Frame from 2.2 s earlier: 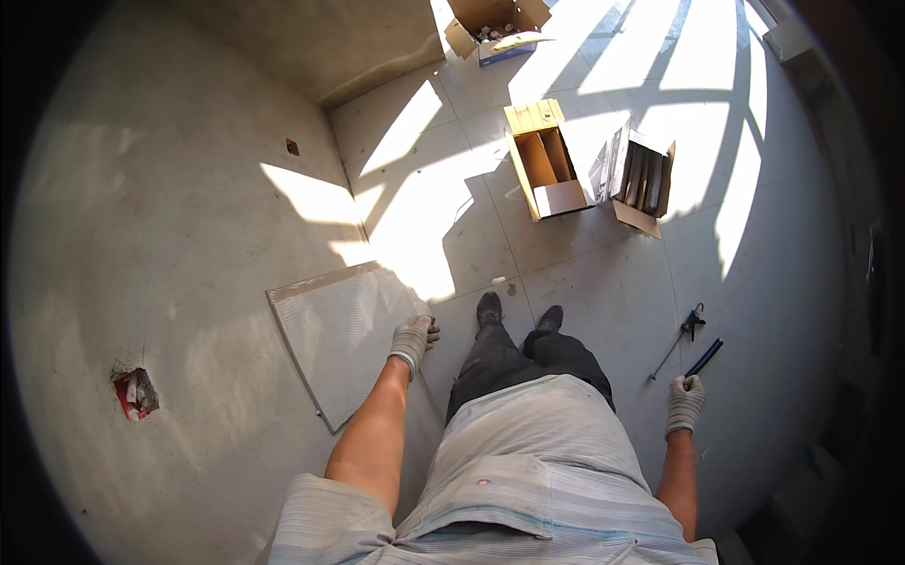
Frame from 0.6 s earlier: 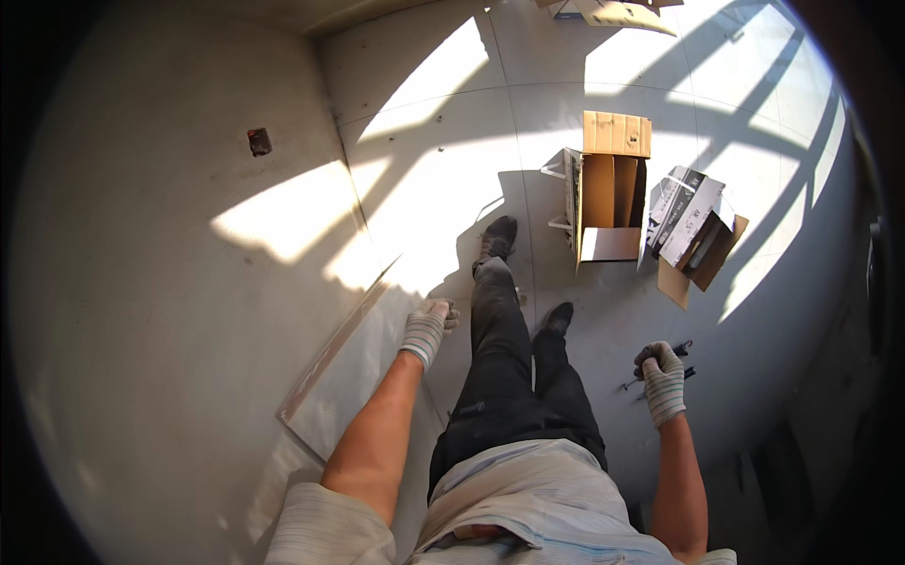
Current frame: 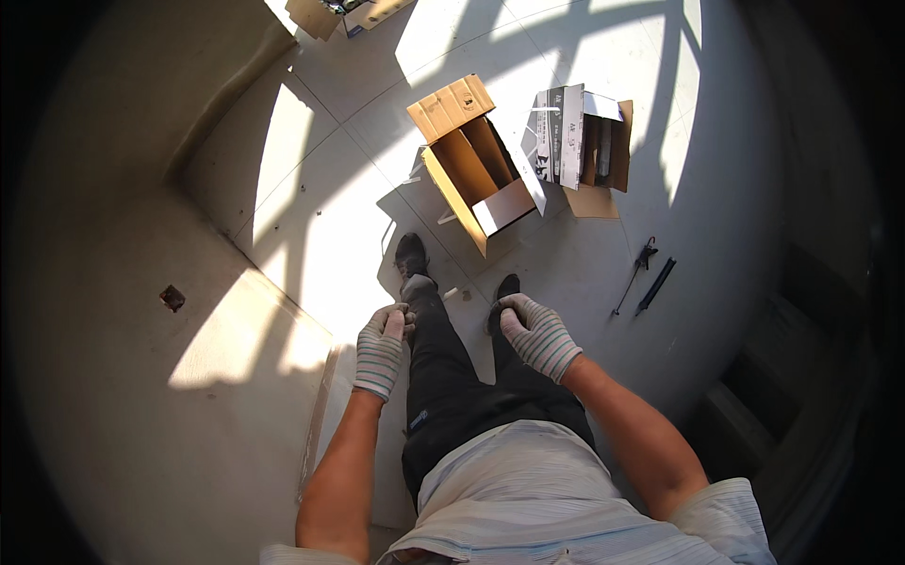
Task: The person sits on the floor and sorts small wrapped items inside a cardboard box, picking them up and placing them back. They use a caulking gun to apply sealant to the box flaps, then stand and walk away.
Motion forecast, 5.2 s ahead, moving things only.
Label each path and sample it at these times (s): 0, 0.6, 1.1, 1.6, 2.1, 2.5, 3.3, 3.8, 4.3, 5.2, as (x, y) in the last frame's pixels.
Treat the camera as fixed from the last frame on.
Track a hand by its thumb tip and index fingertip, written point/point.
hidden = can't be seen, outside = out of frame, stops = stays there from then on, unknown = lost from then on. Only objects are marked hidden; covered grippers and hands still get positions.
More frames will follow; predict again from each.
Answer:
left hand: (398, 311)/(406, 306) (566, 332)/(559, 333) (623, 333)/(611, 339) (566, 286)/(557, 298) (623, 226)/(610, 240) (730, 184)/(717, 188) (728, 157)/(719, 161) (768, 152)/(761, 153) (776, 185)/(772, 186) (795, 209)/(794, 209)
right hand: (508, 314)/(500, 310) (551, 361)/(540, 362) (657, 352)/(643, 343) (639, 385)/(637, 381) (667, 370)/(666, 365) (676, 367)/(674, 363) (734, 314)/(724, 317) (743, 299)/(737, 301) (745, 298)/(742, 299) (751, 298)/(751, 293)

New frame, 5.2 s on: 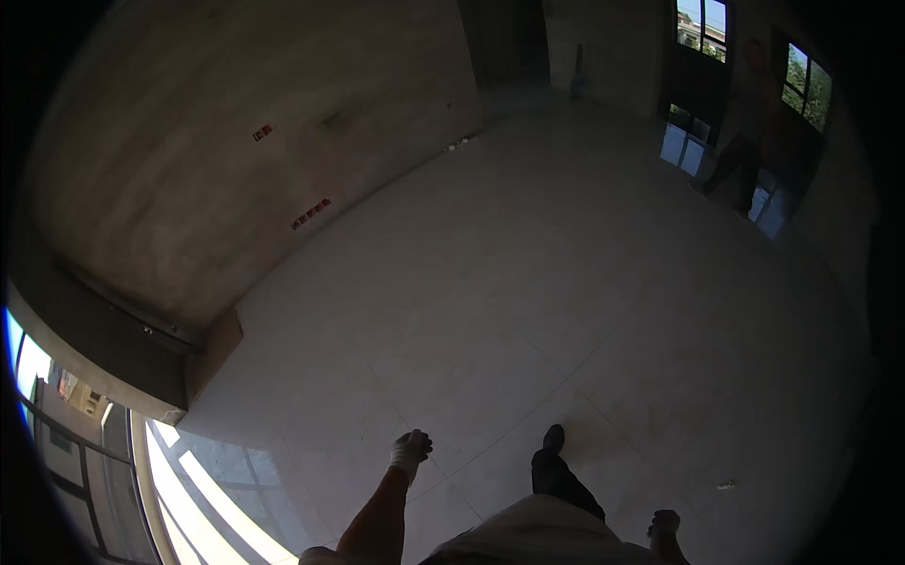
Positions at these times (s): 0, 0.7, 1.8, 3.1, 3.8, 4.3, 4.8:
left hand: (421, 435)/(427, 438) (455, 360)/(460, 366) (499, 182)/(498, 183) (490, 101)/(493, 104) (482, 82)/(485, 85) (482, 77)/(484, 81) (460, 71)/(461, 73)
right hand: (664, 509)/(655, 508) (625, 271)/(625, 283) (596, 131)/(593, 131) (554, 81)/(555, 85) (554, 83)/(553, 84) (523, 62)/(523, 64) (521, 67)/(520, 68)

